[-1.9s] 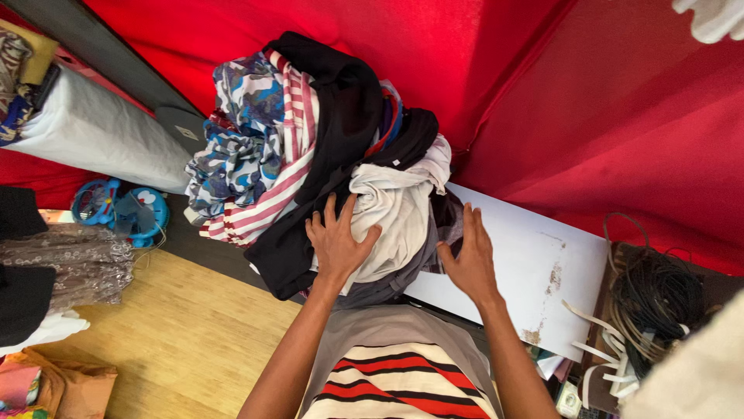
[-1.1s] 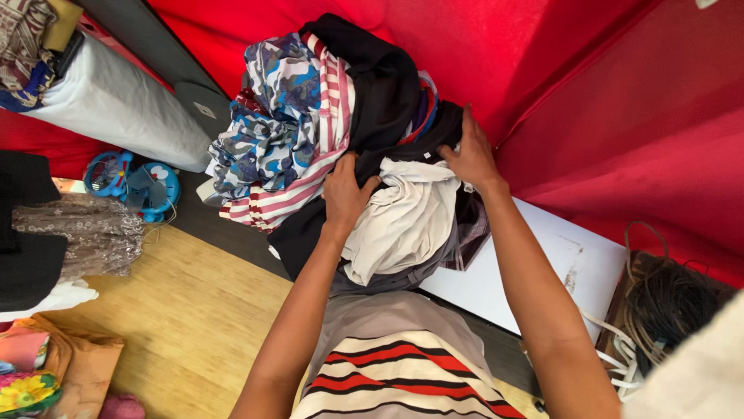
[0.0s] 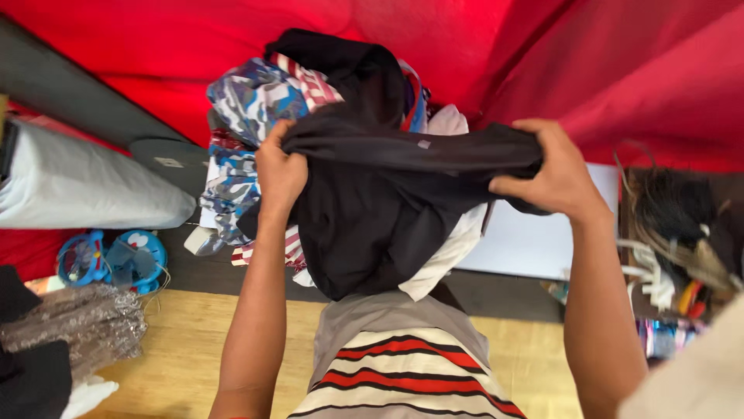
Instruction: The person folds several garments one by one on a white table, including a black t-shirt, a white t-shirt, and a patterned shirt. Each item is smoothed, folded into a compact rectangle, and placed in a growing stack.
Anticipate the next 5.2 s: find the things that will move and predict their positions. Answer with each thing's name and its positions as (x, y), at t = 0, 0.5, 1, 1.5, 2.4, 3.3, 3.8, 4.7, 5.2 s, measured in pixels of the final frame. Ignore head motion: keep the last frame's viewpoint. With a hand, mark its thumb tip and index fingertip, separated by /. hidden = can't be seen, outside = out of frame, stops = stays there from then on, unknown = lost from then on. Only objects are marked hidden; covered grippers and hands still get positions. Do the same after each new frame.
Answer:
black t-shirt with red and white logo: (389, 192) (580, 189) (642, 185) (545, 183) (545, 185) (578, 167) (599, 175) (612, 172) (615, 183)
left hand: (295, 149)/(301, 120) (483, 156)/(475, 143) (493, 117)/(485, 94) (431, 209)/(441, 184) (457, 180)/(456, 173) (497, 200)/(492, 197) (473, 149)/(461, 140) (494, 184)/(503, 184) (484, 160)/(473, 151)
right hand: (508, 177)/(523, 132) (652, 166)/(641, 160) (626, 159)/(650, 131) (510, 231)/(517, 200) (541, 228)/(550, 226) (567, 180)/(546, 168) (551, 168)/(538, 182) (506, 197)/(509, 171) (570, 172)/(590, 162)

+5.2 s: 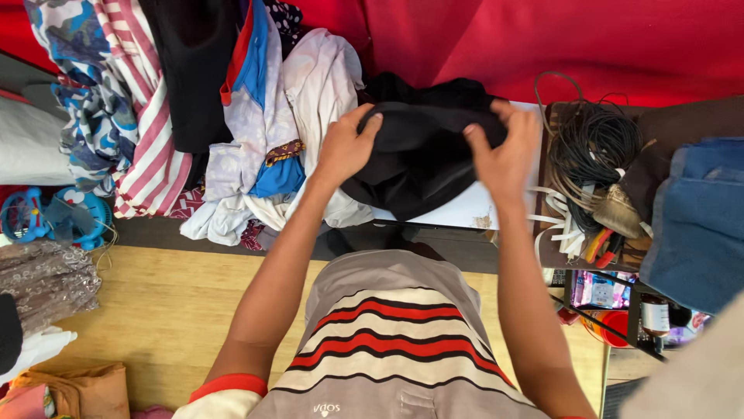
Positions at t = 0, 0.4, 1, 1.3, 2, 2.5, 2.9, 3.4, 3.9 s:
black t-shirt with red and white logo: (424, 145) (447, 149) (463, 156) (410, 150) (445, 127) (415, 151) (410, 147) (433, 146) (428, 137)
left hand: (379, 115)/(373, 105) (481, 252)/(498, 242) (440, 149)/(440, 151) (324, 74)/(321, 73) (449, 176)/(433, 122) (394, 138)/(406, 130) (355, 83)/(342, 53) (406, 131)/(403, 128) (371, 118)/(373, 114)
right hand: (476, 129)/(494, 117) (429, 152)/(424, 152) (437, 150)/(426, 147) (497, 156)/(479, 147) (492, 141)/(497, 94) (425, 138)/(424, 122) (472, 123)/(463, 125) (464, 120)/(464, 115) (541, 121)/(540, 101)

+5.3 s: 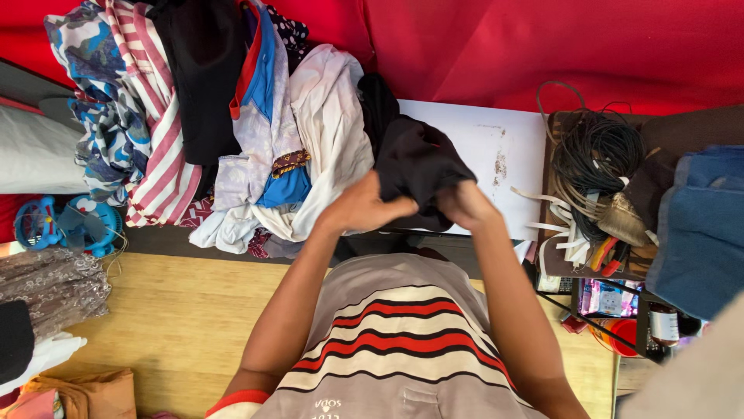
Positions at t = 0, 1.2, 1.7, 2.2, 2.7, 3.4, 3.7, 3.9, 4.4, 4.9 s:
black t-shirt with red and white logo: (418, 163) (394, 152) (435, 153) (410, 163) (423, 183) (414, 168) (472, 153) (501, 138) (498, 135) (472, 169)
left hand: (412, 208)/(413, 196) (414, 170)/(406, 138) (382, 193)/(352, 195) (394, 185)/(412, 152) (439, 203)/(449, 185) (392, 148)/(404, 144) (406, 189)/(395, 157) (383, 150)/(364, 136) (350, 112)/(350, 92) (361, 184)/(359, 160)
right hand: (446, 171)/(426, 167) (446, 155)/(444, 126) (512, 89)/(524, 61) (457, 159)/(465, 124) (426, 184)/(415, 174) (436, 181)/(433, 147) (546, 115)/(546, 121) (596, 98)/(608, 98) (658, 101)/(655, 107) (604, 147)/(592, 140)

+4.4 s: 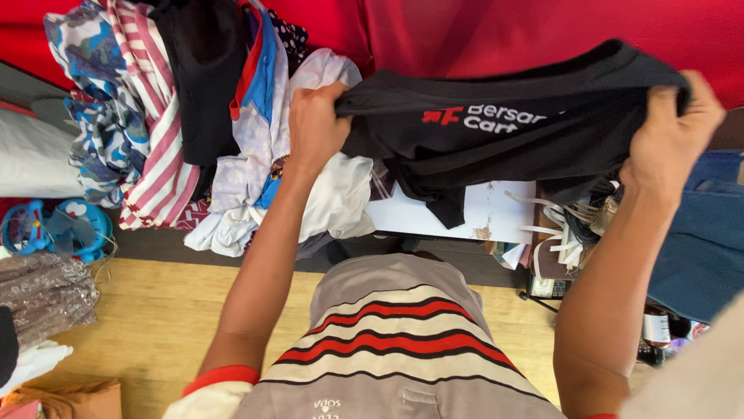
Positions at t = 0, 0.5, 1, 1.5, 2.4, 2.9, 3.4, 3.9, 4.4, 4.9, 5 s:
black t-shirt with red and white logo: (494, 130) (469, 165) (509, 220) (434, 162) (431, 153) (442, 152) (428, 162) (438, 164) (434, 161) (450, 141) (433, 154)
left hand: (348, 109)/(347, 89) (359, 181)/(357, 158) (382, 215)/(406, 192) (344, 184)/(341, 170) (326, 186)/(352, 173) (360, 206)/(380, 201) (367, 224)/(360, 207) (357, 218)/(362, 206) (335, 164)/(360, 163) (314, 209)/(304, 177) (321, 224)/(316, 213)
right hand: (650, 95)/(647, 101) (598, 142)/(586, 135) (680, 189)/(677, 176) (459, 62)/(481, 5) (545, 112)/(550, 109) (397, 127)/(409, 91) (390, 96)/(387, 68) (480, 242)/(485, 235) (546, 180)/(539, 184) (623, 151)/(614, 136) (557, 189)/(553, 181)

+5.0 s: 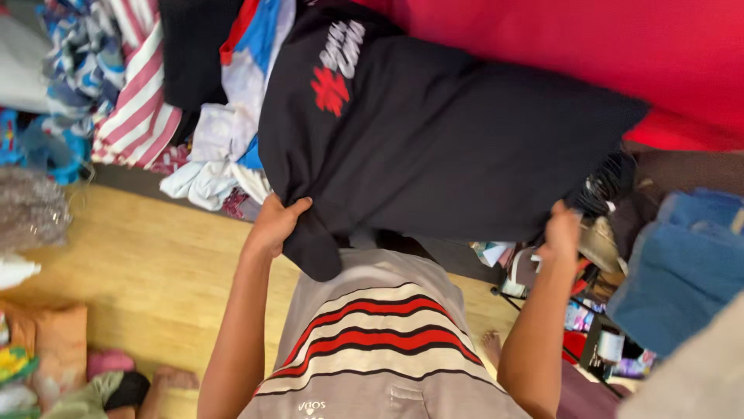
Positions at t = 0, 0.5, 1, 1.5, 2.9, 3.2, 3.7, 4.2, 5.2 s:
black t-shirt with red and white logo: (436, 140) (395, 142) (413, 134) (411, 130) (414, 143) (401, 141) (400, 137) (401, 130) (408, 114)
left hand: (311, 195)/(308, 182) (272, 195)/(264, 177) (285, 101)/(281, 80) (293, 131)/(269, 120) (312, 91)/(298, 78) (313, 97)/(296, 80) (314, 94)/(283, 82) (300, 85)/(270, 50) outside
right hand: (553, 194)/(550, 185) (522, 197)/(518, 185) (515, 198)/(510, 188) (500, 210)/(507, 212) (369, 123)/(371, 85) (379, 72)/(381, 84) (422, 193)/(434, 173) (445, 194)/(454, 181) (521, 142)/(526, 138)

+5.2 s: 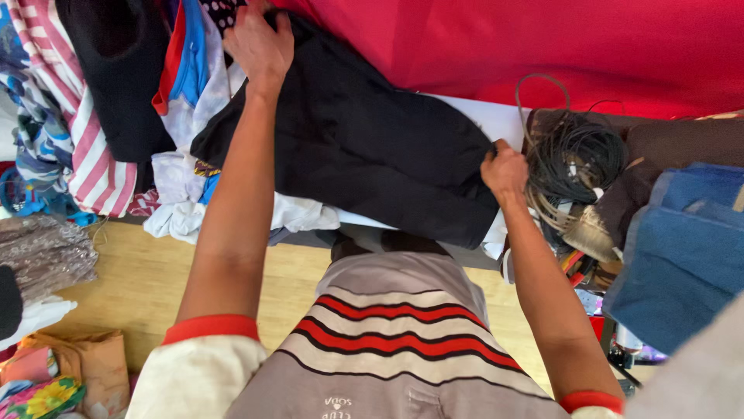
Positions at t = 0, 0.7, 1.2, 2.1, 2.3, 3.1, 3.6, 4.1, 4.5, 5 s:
black t-shirt with red and white logo: (360, 140) (338, 181) (339, 182) (312, 181) (300, 178) (326, 179) (321, 172) (337, 154) (338, 155) (328, 160)
left hand: (282, 16)/(271, 7) (213, 152)/(219, 149) (237, 142)/(212, 143) (220, 91)/(214, 90) (209, 62)/(206, 63) (258, 174)/(246, 155) (286, 172)/(280, 139) (401, 227)/(406, 202) (404, 225)/(395, 205) (439, 258)/(434, 210)
right hand: (489, 152)/(495, 147) (457, 249)/(459, 232) (445, 257)/(456, 237) (340, 129)/(346, 122) (311, 212)/(311, 205) (335, 183)/(333, 173) (348, 210)/(353, 188) (462, 215)/(477, 192) (467, 214)/(479, 200) (455, 192)/(457, 186)

